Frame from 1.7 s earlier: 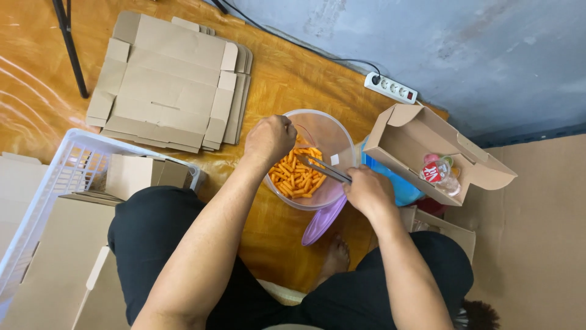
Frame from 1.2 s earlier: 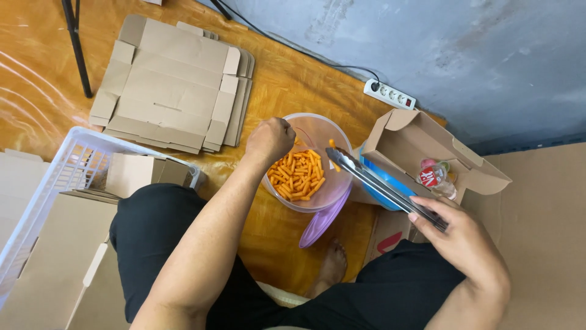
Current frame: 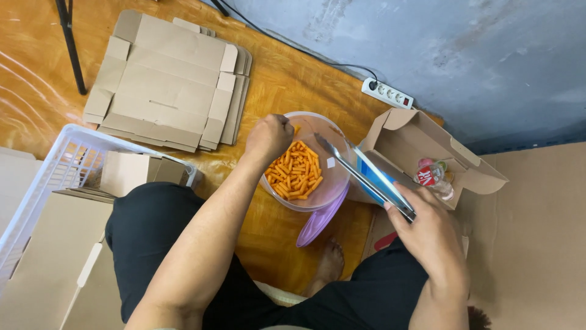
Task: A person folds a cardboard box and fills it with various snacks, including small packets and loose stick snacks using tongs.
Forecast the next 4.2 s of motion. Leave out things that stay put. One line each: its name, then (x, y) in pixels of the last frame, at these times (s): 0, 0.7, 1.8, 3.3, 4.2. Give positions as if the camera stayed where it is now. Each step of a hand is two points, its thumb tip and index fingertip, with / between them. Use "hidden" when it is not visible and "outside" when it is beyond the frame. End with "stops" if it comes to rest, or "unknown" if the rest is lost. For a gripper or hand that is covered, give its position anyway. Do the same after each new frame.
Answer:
metal tongs: (366, 177) (302, 162) (354, 171) (308, 167) (304, 156)
left hand: (285, 128)/(287, 135) (285, 121)/(289, 119) (285, 122)/(287, 119) (288, 121)/(293, 117) (294, 120)/(299, 117)
right hand: (391, 205)/(396, 185) (316, 177)/(314, 164) (378, 198)/(374, 183) (319, 185)/(325, 176) (320, 168)/(318, 164)

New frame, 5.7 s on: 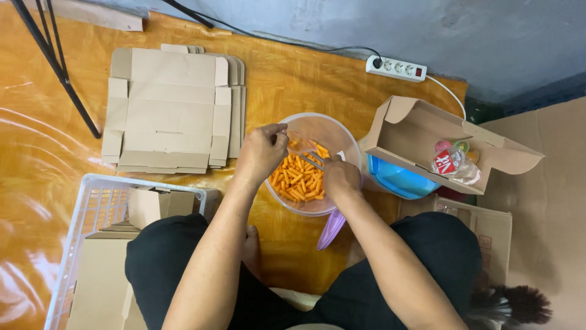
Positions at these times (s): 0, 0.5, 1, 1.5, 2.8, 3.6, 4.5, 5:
metal tongs: (314, 161) (335, 174) (386, 190) (362, 185) (367, 101) (396, 151) outside outside
small clear plastic snack bag: (296, 144) (293, 143) (296, 153) (304, 157) (353, 178) (386, 165) (444, 158) (444, 158)
round purple lid: (331, 227) (331, 227) (331, 227) (331, 227) (331, 227) (331, 227) (352, 212) (354, 237)
left hand: (283, 134)/(288, 129) (276, 132)/(281, 126) (282, 138)/(284, 132) (291, 144)/(295, 137) (330, 164)/(335, 158) (365, 184)/(362, 179) (334, 217)/(330, 212) (318, 204)/(303, 194)
right hand: (331, 171)/(328, 167) (360, 190)/(357, 178) (424, 221)/(415, 199) (396, 215)/(387, 192) (362, 162)/(363, 163) (415, 206)/(411, 202) (521, 183)/(510, 172) (513, 180)/(503, 170)

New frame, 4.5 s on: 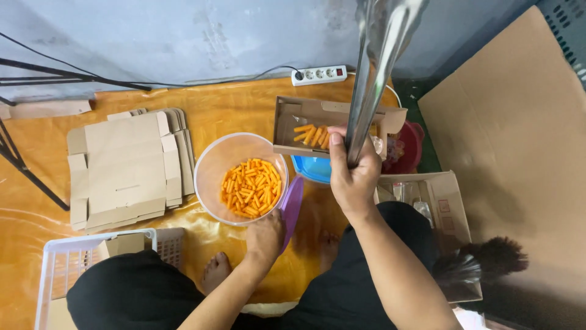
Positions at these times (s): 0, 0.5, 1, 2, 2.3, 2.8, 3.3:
metal tongs: (371, 78) (364, 72) (478, 41) (441, 81) (413, 89) (308, 84) (303, 93)
folded cardboard snack box: (330, 128) (330, 128) (330, 128) (334, 133) (331, 132) (249, 148) (233, 171)
round purple lid: (290, 211) (271, 229) (238, 171) (226, 194) stops
left hand: (280, 221)/(276, 218) (238, 209)/(229, 205) (196, 179)/(193, 180) (262, 103)/(261, 116) (286, 123)/(275, 113) (202, 159)/(186, 144) (174, 172)/(149, 168)
right hand: (336, 136)/(328, 130) (337, 136)/(329, 131) (404, 110)/(398, 105) (396, 124)/(410, 123) (384, 135)/(393, 133) (302, 148)/(309, 144) (301, 142)/(317, 146)

